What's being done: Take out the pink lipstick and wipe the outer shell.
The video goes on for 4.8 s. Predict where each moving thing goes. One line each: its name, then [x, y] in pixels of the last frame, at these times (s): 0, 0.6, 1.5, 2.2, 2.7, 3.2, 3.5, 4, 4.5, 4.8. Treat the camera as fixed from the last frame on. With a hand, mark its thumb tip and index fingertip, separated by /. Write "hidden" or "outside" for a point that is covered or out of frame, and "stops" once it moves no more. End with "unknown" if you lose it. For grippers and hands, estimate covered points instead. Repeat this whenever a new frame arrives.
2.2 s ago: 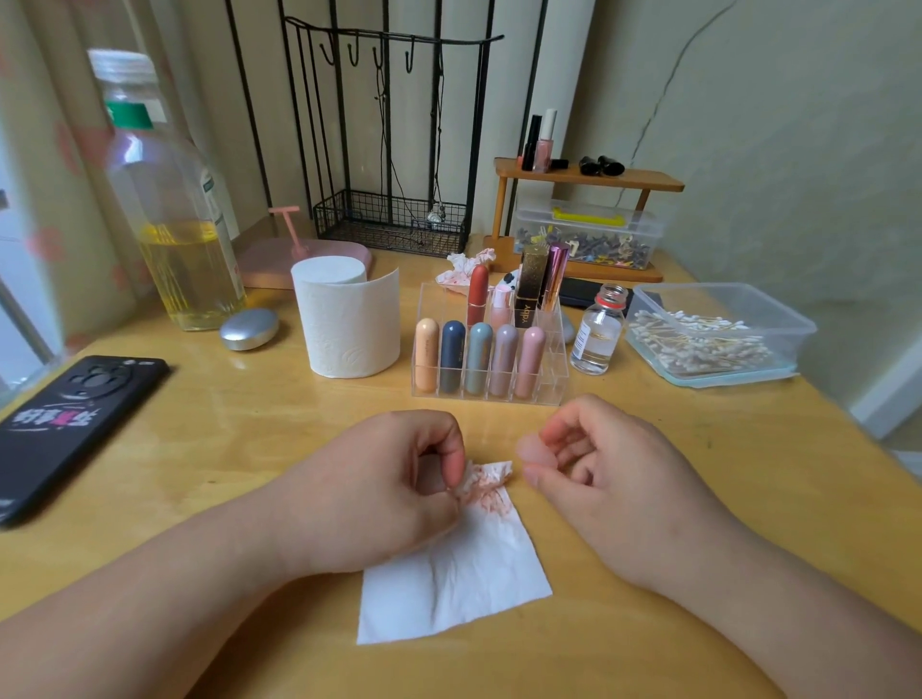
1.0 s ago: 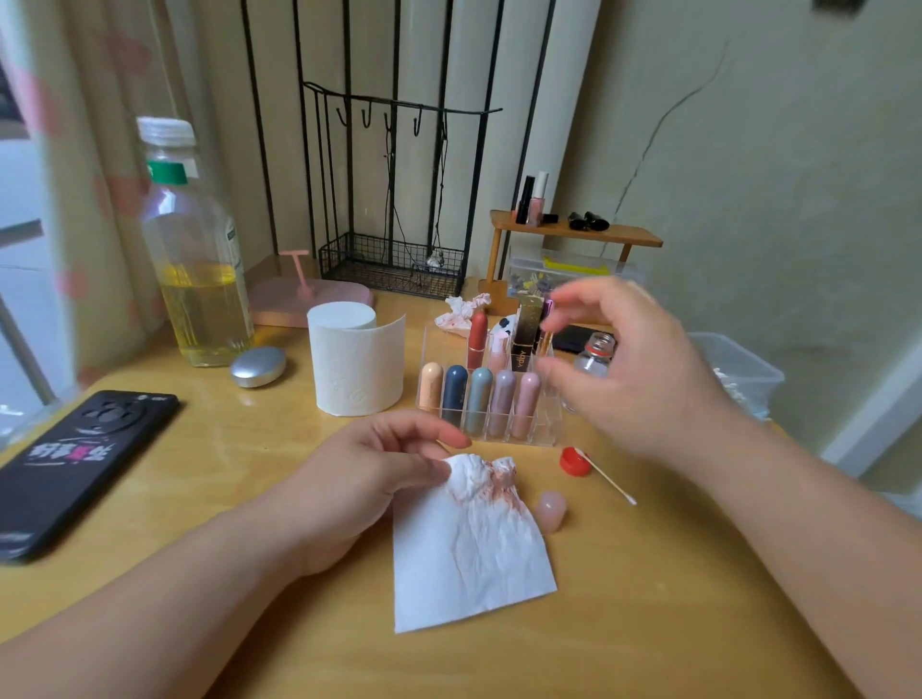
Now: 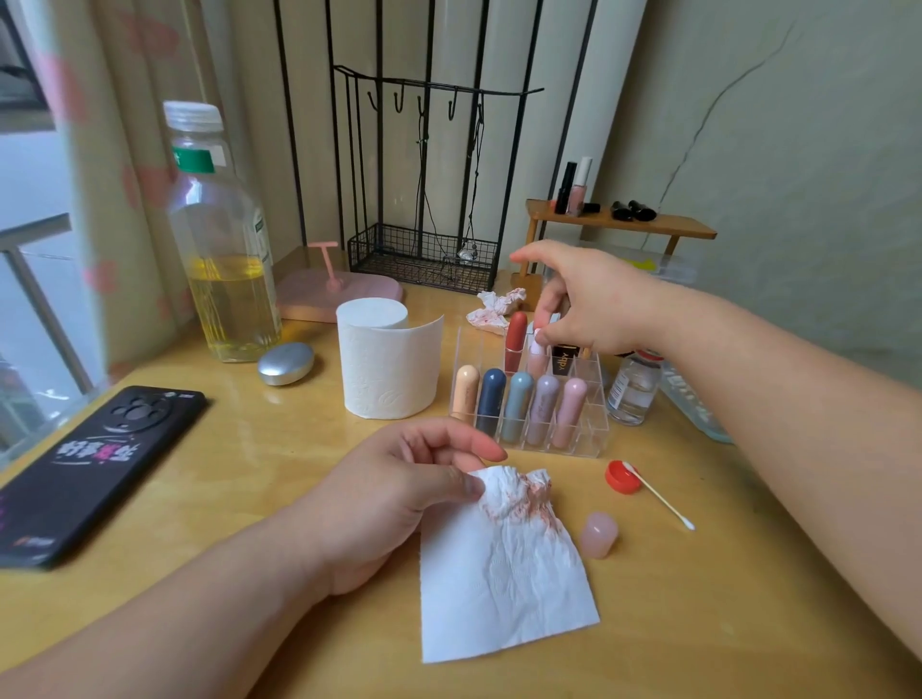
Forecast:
stained white tissue: [504, 568] [535, 598] [725, 465] [685, 561] [699, 563] [670, 572] [648, 551] [666, 571] [648, 609] [639, 635]
pink lipstick tube: [536, 355] [552, 477] [541, 489] [586, 502] [601, 514] [589, 513] [581, 490] [607, 516] [606, 538] [613, 539]
left hand: [487, 496]/[509, 462] [509, 523]/[542, 508] [580, 536]/[572, 482] [613, 554]/[619, 549] [625, 563]/[620, 561] [621, 548]/[620, 550] [595, 523]/[607, 524] [623, 547]/[633, 541] [606, 620]/[597, 573] [624, 610]/[620, 583]
right hand: [540, 334]/[507, 250] [568, 454]/[527, 294] [693, 493]/[698, 449] [634, 512]/[594, 473] [651, 488]/[590, 486] [629, 533]/[602, 520] [647, 501]/[616, 484] [649, 530]/[607, 516] [626, 564]/[588, 548] [624, 569]/[593, 551]

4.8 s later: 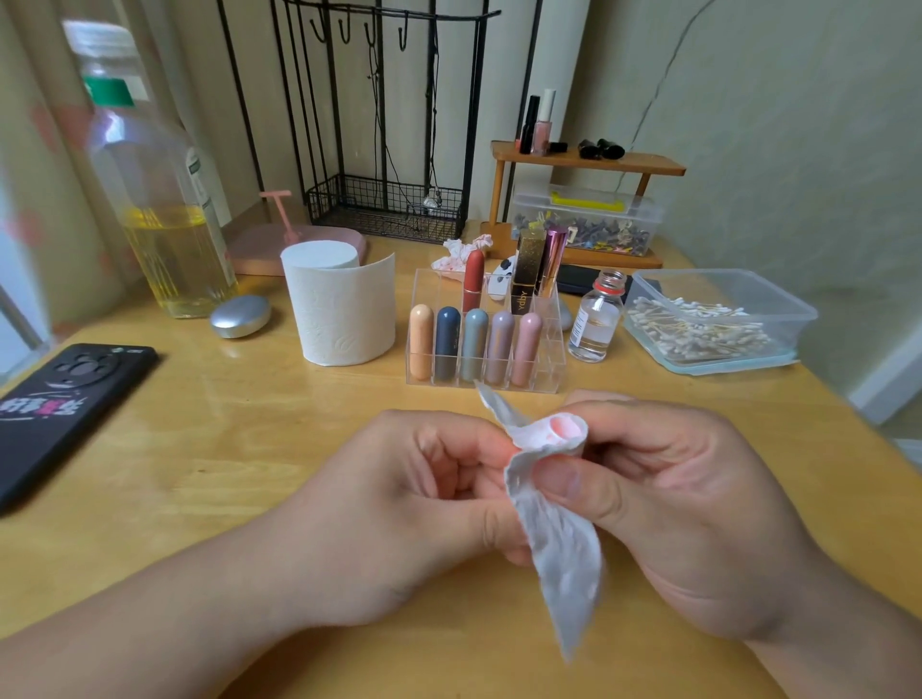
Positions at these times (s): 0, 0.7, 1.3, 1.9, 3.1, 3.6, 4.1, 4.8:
stained white tissue: [555, 526] [553, 510] [576, 532] [568, 517] [575, 497] [578, 484] [567, 483] [566, 502]
pink lipstick tube: [545, 450] [526, 446] [534, 481] [540, 474] [555, 440] [561, 435] [543, 437] [534, 457]
left hand: [549, 510]/[552, 489] [552, 512]/[532, 494] [581, 572]/[565, 539] [555, 541]/[540, 504] [568, 500]/[592, 530] [569, 479]/[587, 510] [566, 503]/[566, 508] [582, 528]/[570, 551]
right hand: [540, 466]/[518, 456] [553, 469]/[519, 451] [555, 479]/[506, 482] [551, 469]/[515, 472] [567, 444]/[523, 470] [562, 421]/[537, 467] [563, 420]/[524, 460] [554, 447]/[516, 484]

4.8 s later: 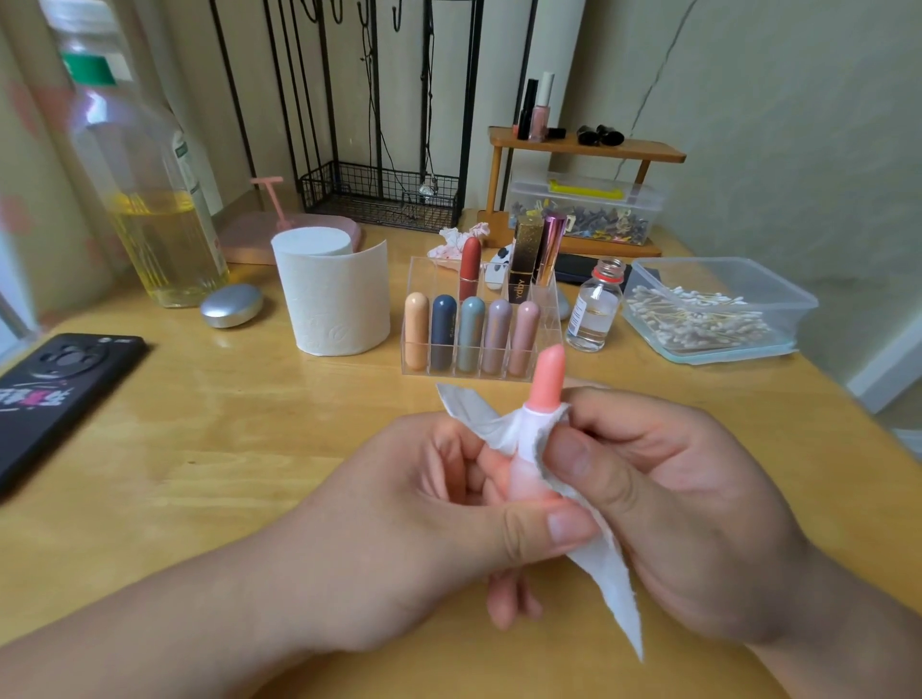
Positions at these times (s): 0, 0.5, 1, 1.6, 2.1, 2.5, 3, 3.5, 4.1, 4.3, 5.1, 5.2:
stained white tissue: [565, 493] [577, 497] [604, 491] [601, 469] [578, 458] [583, 459] [582, 470] [567, 477] [581, 493] [587, 500] [599, 478] [590, 479]
pink lipstick tube: [532, 447] [538, 435] [557, 440] [571, 419] [553, 414] [564, 411] [558, 413] [567, 434] [574, 446] [579, 448] [571, 449] [564, 443]
left hand: [581, 519]/[569, 542] [577, 497]/[578, 525] [569, 488]/[588, 529] [577, 460]/[589, 477] [566, 482]/[565, 484] [574, 461]/[582, 500] [565, 460]/[607, 513] [572, 520]/[552, 510] [595, 540]/[566, 503] [573, 495]/[594, 536] [569, 465]/[602, 520] [570, 504]/[568, 466]
right hand: [552, 436]/[513, 475] [558, 412]/[521, 472] [573, 406]/[522, 458] [572, 396]/[529, 427] [563, 398]/[518, 438] [568, 393]/[532, 448] [558, 405]/[523, 460] [561, 462]/[532, 440] [578, 467]/[565, 452] [577, 467]/[574, 458] [581, 420]/[560, 447] [584, 419]/[559, 432]

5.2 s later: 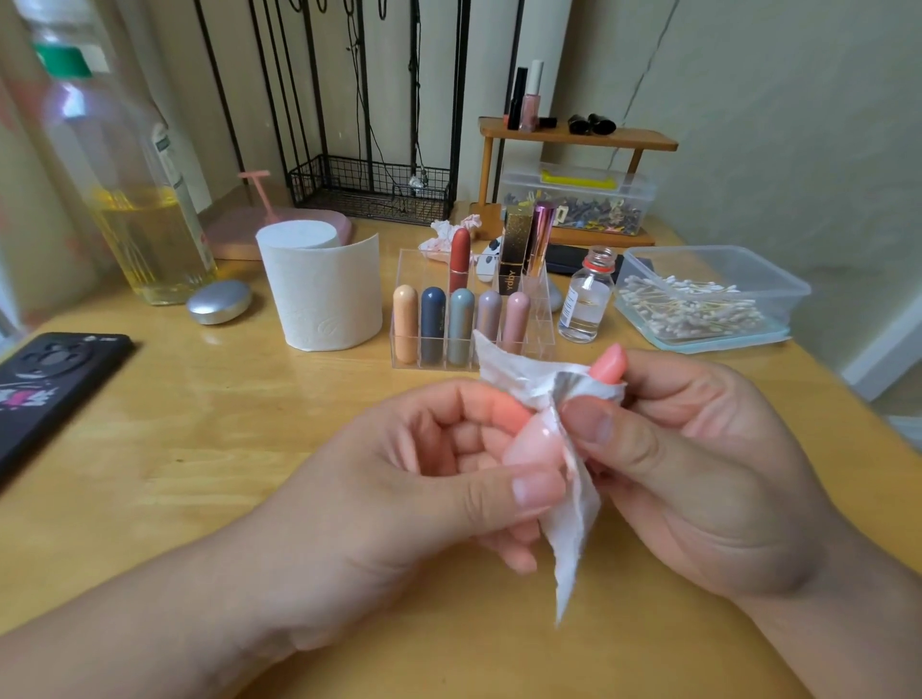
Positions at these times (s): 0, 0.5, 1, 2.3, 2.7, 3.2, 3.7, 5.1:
stained white tissue: [573, 468] [558, 426] [542, 426] [520, 430] [454, 548] [447, 511] [446, 517] [452, 521]
pink lipstick tube: [547, 432] [537, 411] [520, 416] [450, 313] [497, 370] [476, 394] [482, 387] [475, 435]
translucent pink lipstick cap: hidden hidden hidden hidden [538, 428] [541, 435] [558, 380] [502, 403]
left hand: [553, 494]/[553, 456] [545, 458]/[560, 427] [525, 449]/[538, 439] [420, 308]/[501, 317] [501, 370]/[496, 409] [479, 414]/[480, 393] [481, 411]/[490, 394] [517, 462]/[498, 440]
right hand: [566, 407]/[542, 422] [583, 413]/[556, 404] [555, 432]/[531, 405] [577, 421]/[549, 398] [509, 578]/[515, 529] [517, 460]/[521, 421] [568, 405]/[541, 383] [497, 433]/[505, 376]

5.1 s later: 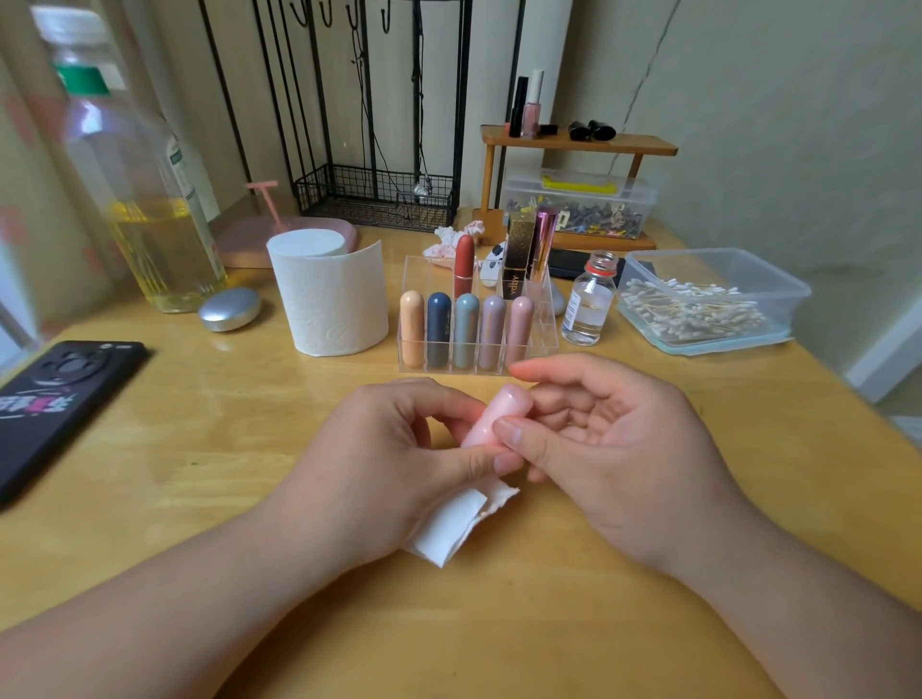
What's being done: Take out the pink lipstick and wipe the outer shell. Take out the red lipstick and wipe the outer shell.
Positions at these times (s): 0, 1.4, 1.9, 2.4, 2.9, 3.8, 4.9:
stained white tissue: [461, 519] [436, 403] [441, 410] [438, 414] [439, 417] [489, 526] [466, 488]
pink lipstick tube: [483, 435] [489, 249] [484, 282] stops
translucent pink lipstick cap: [509, 404] [491, 221] [486, 256] stops
red lipstick tube: [462, 285] [462, 285] [462, 285] [462, 285] [455, 182] [496, 451] [525, 452]
red lipstick cap: [464, 255] [464, 255] [464, 255] [462, 255] [481, 148] [474, 400] [460, 403]
left hand: [524, 461]/[505, 441] [433, 379]/[442, 366] [441, 384]/[443, 384] [441, 389]/[443, 387] [432, 386]/[419, 318] [490, 437]/[477, 444] [461, 375]/[489, 429]
right hand: [504, 434]/[511, 378] [493, 236]/[480, 219] [483, 264]/[467, 223] [457, 248]/[447, 233] [481, 133]/[469, 67] [477, 495]/[494, 438] [531, 481]/[513, 469]

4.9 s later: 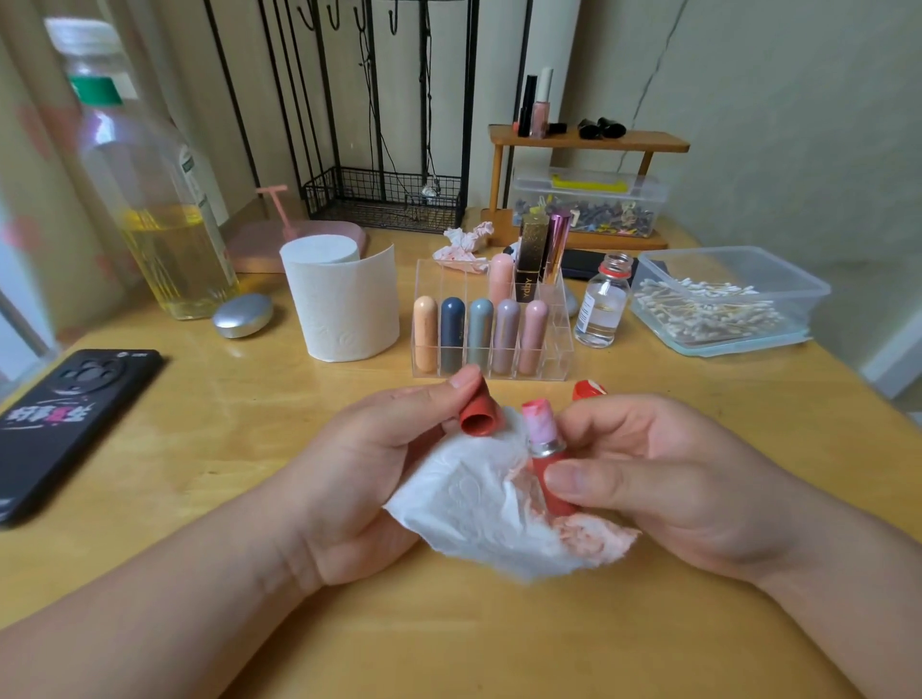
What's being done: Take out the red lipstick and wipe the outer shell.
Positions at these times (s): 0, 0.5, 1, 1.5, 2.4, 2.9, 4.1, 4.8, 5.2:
stained white tissue: [490, 502] [448, 607] stops
red lipstick tube: [549, 464] [510, 483] [565, 417] [541, 416] [547, 421] stops
red lipstick cap: [478, 411] [412, 332] [468, 396] [460, 392] [505, 403] [524, 414] [524, 438] [512, 418] [513, 425]
cotton swab: [596, 386] [596, 386] [596, 386] [596, 386] [596, 386] [616, 401] [623, 382] [604, 429] [643, 345]
left hand: [480, 384]/[507, 437] [415, 320]/[429, 336] [462, 382]/[490, 369] [454, 389]/[482, 372] [507, 416]/[514, 404] [510, 417]/[527, 420] [520, 475]/[506, 424] [504, 427]/[533, 424] [514, 454]/[504, 419]
right hand: [555, 493]/[535, 480] [499, 521]/[501, 503] [542, 447]/[559, 437] [528, 434]/[543, 440] [482, 528]/[512, 540] [616, 418]/[635, 410] [624, 368]/[640, 399] [610, 430]/[623, 438] [652, 344]/[658, 350]

